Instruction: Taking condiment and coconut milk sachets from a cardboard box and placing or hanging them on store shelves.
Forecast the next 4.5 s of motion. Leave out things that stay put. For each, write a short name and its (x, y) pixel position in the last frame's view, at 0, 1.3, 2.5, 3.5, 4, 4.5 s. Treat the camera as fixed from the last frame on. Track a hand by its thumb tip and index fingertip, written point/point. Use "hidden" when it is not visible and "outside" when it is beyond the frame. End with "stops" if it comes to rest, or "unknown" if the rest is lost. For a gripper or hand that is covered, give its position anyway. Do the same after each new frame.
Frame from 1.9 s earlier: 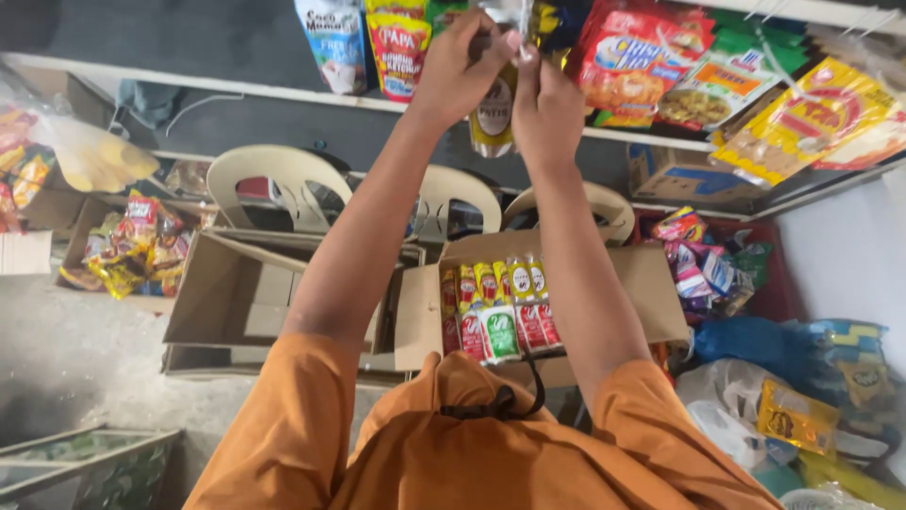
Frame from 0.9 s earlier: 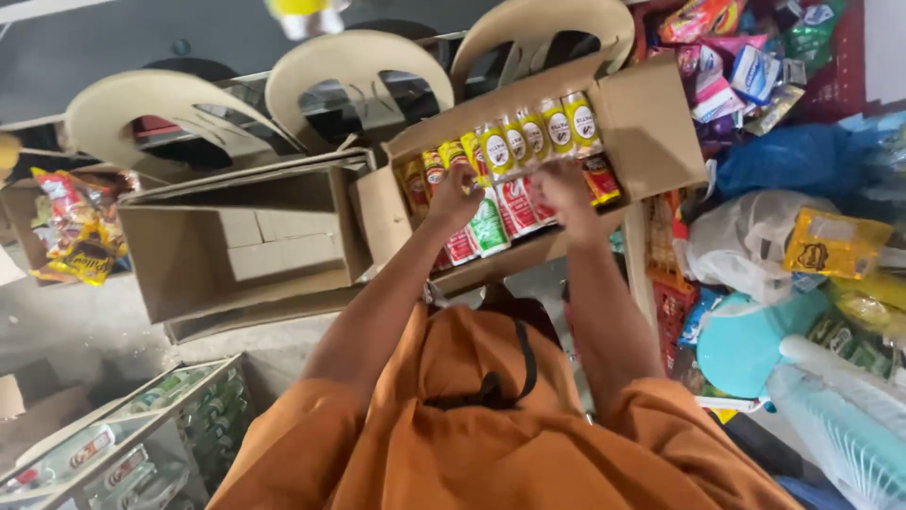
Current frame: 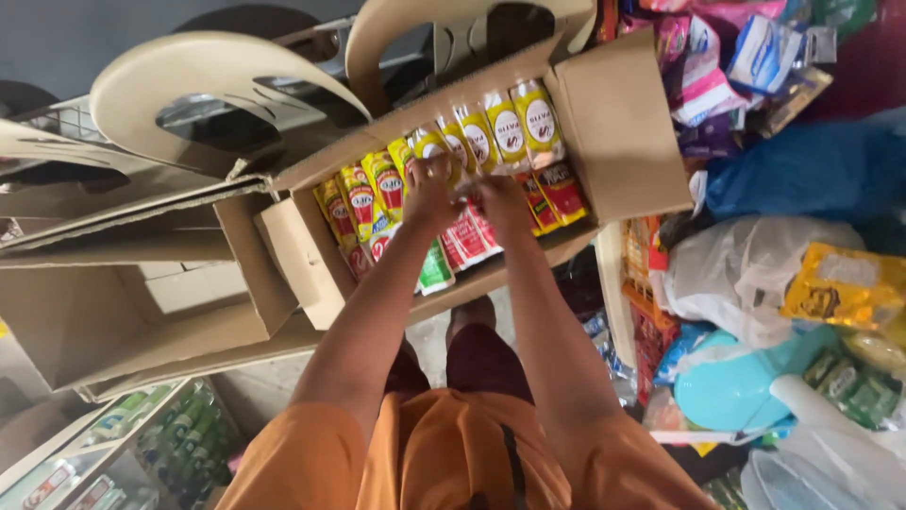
yellow patis sachet: (432, 152) (437, 155) (377, 235) hidden hidden hidden
yellow patis sachet: (538, 120) (480, 146) (457, 191) stops
left hand: (458, 204)/(445, 153) (439, 201)/(440, 168) (378, 279)/(367, 268) (232, 462)/(127, 432) (21, 479)/(84, 460) outside
right hand: (480, 181)/(473, 186) (470, 183)/(473, 170) (393, 251)/(390, 257) (201, 250)/(141, 289) (86, 342)/(83, 365) outside

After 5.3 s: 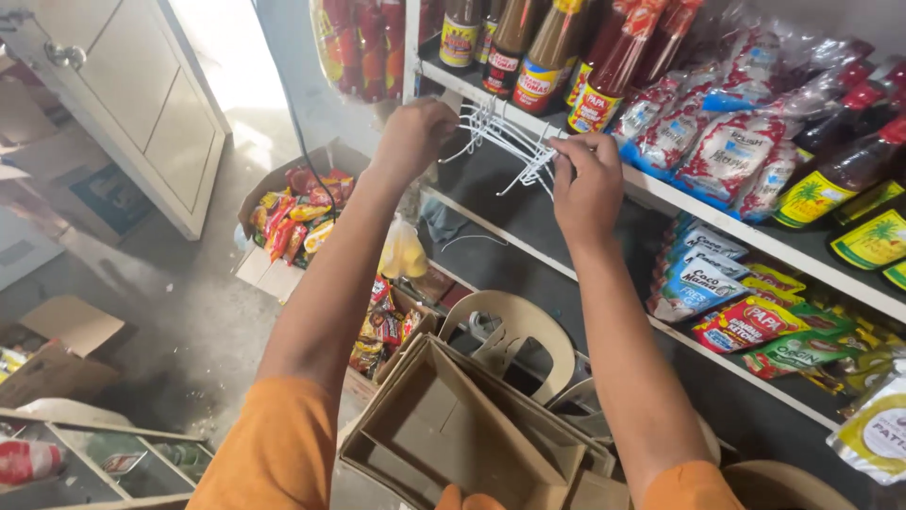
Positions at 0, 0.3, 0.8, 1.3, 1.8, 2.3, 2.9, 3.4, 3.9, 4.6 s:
white wire hook: (535, 167) (649, 184) outside outside outside outside outside stops
left hand: (445, 123)/(451, 120) (509, 126)/(522, 121) (832, 374)/(863, 357) outside outside outside (737, 416)/(729, 381) outside outside outside
right hand: (561, 152)/(556, 134) (661, 161)/(667, 145) (871, 315)/(871, 297) outside/(905, 328) (882, 350)/(869, 301) (841, 313)/(807, 309) (762, 438)/(722, 398) outside/(792, 507) outside outside

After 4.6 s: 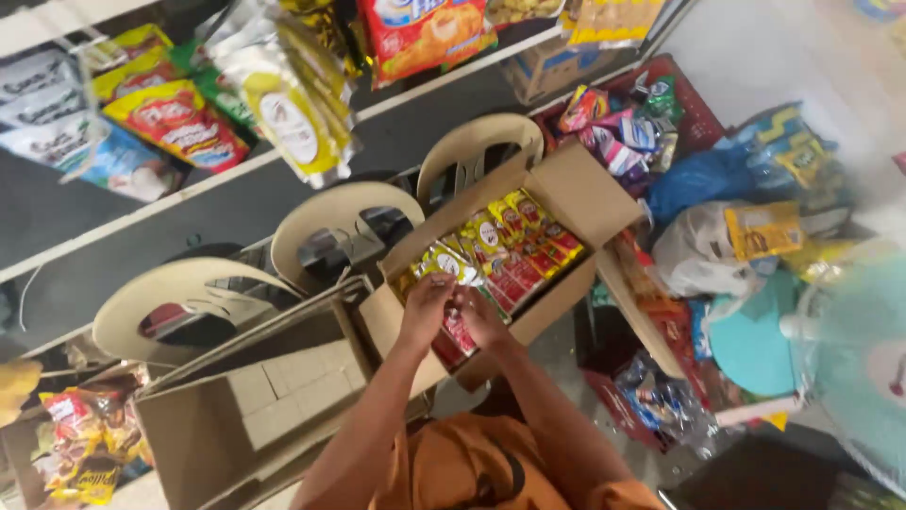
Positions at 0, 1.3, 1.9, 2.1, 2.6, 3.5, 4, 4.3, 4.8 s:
yellow patis sachet: (449, 265) (443, 267) (421, 278) (383, 273) (195, 256) (155, 207) (143, 136) (141, 93) (105, 85)
left hand: (452, 285)/(456, 281) (430, 307)/(407, 311) (412, 289)/(406, 281) (368, 277)/(366, 264) (97, 219)/(125, 241) (39, 145)/(66, 154) (60, 77)/(60, 87) (50, 38)/(42, 58) (62, 51)/(26, 38)
right hand: (461, 294)/(451, 293) (468, 283)/(473, 280) (434, 273)/(424, 254) (387, 256)/(371, 258) (231, 237)/(227, 227) (186, 190)/(184, 185) (158, 125)/(160, 123) (170, 84)/(174, 81) (208, 147)/(209, 149)

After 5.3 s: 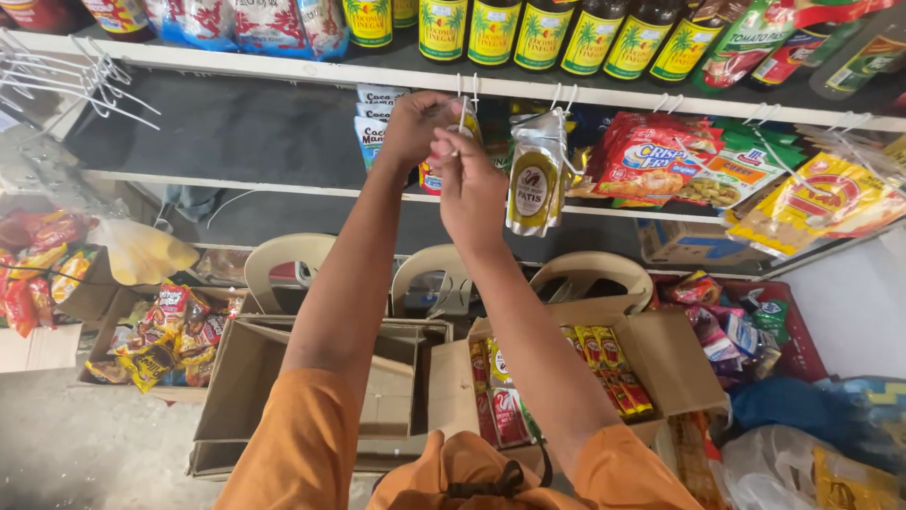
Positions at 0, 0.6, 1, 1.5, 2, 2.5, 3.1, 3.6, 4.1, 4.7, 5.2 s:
white wire hook: (464, 108) (475, 95) (471, 109) (466, 108) (465, 103) (424, 103) stops
yellow patis sachet: (464, 130) (461, 130) (455, 146) (457, 145) (456, 136) (406, 131) stops
yellow patis sachet: (561, 359) (561, 359) (561, 359) (561, 359) (561, 359) (561, 359) (561, 359) (561, 359) (570, 390) (488, 365) (362, 272)
left hand: (459, 107)/(461, 110) (457, 116)/(448, 102) (455, 126)/(455, 112) (451, 121)/(457, 114) (448, 119)/(453, 115) (413, 239)/(395, 228) (521, 410)/(509, 411) (542, 378)/(533, 385) (555, 390)/(550, 390) (473, 327)/(467, 319) (377, 185)/(370, 192)
right hand: (442, 147)/(441, 130) (453, 155)/(473, 125) (463, 156)/(463, 137) (462, 162)/(455, 139) (453, 153)/(450, 139) (427, 317)/(432, 302) (554, 415)/(553, 412) (573, 378)/(565, 377) (582, 384)/(581, 379) (477, 375)/(472, 344) (384, 274)/(388, 245)

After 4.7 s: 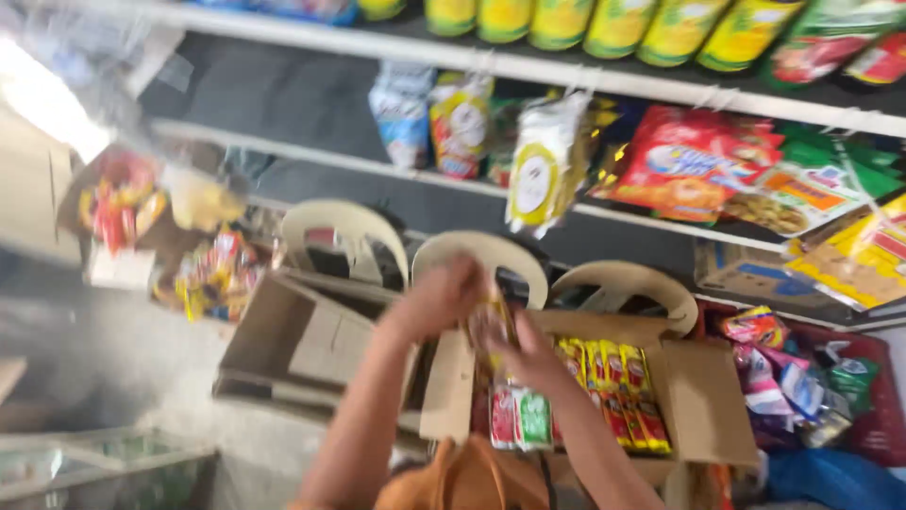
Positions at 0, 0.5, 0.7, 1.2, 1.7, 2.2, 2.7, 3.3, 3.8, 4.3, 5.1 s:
yellow patis sachet: (491, 329) (359, 219) (348, 200) (364, 164) (386, 115) (386, 99) stops
yellow patis sachet: (514, 344) (514, 344) (514, 344) (514, 344) (514, 344) (514, 344) (481, 360) (496, 393) (430, 295) (416, 178) (416, 166)
left hand: (484, 292)/(480, 284) (388, 146)/(384, 153) (390, 124)/(388, 136) (409, 97)/(402, 102) (410, 72)/(401, 65) (463, 298)/(461, 289) (476, 386)/(462, 364) (488, 390)/(482, 385) (426, 265)/(425, 269) (387, 123)/(391, 130) (411, 108)/(410, 116)
right hand: (488, 340)/(490, 312) (392, 229)/(403, 204) (386, 207)/(394, 186) (411, 175)/(414, 166) (455, 130)/(456, 130) (467, 307)/(464, 314) (516, 399)/(515, 399) (503, 404)/(513, 362) (408, 324)/(442, 274) (368, 197)/(402, 128) (386, 180)/(419, 114)

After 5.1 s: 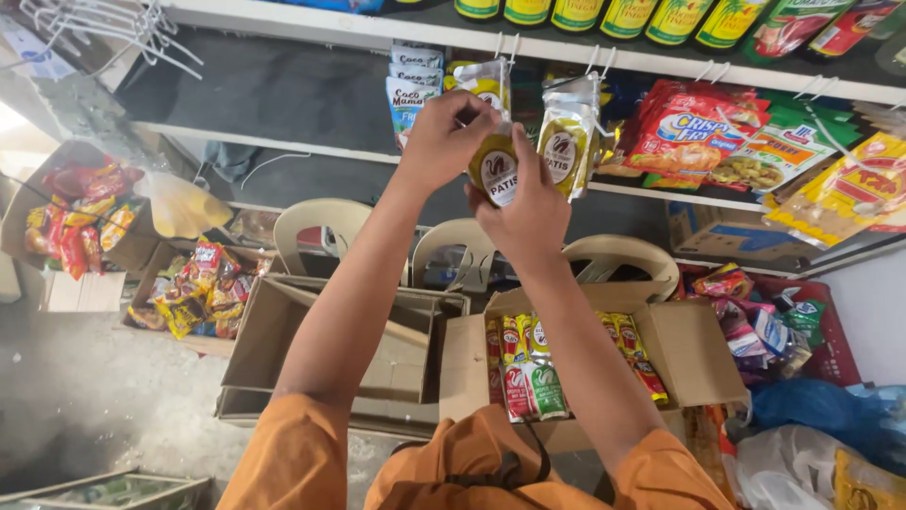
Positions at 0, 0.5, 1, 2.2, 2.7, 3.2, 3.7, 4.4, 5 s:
yellow patis sachet: (497, 171) (485, 94) (467, 112) stops
yellow patis sachet: (539, 336) hidden hidden (543, 364) (522, 337) (472, 270) (475, 210) (474, 182) (484, 169)
left hand: (497, 115)/(492, 123) (480, 73)/(468, 61) (464, 214)/(454, 207) (522, 365)/(523, 375) (499, 344)/(498, 331) (475, 259)/(470, 237) (454, 148)/(449, 162) (460, 107)/(450, 122) (467, 95)/(459, 100)
right hand: (472, 186)/(522, 123) (478, 132)/(510, 80) (475, 259)/(487, 215) (540, 363)/(547, 359) (525, 358)/(523, 311) (456, 308)/(457, 265) (445, 221)/(473, 195) (445, 190)/(474, 164) (457, 175)/(481, 160)

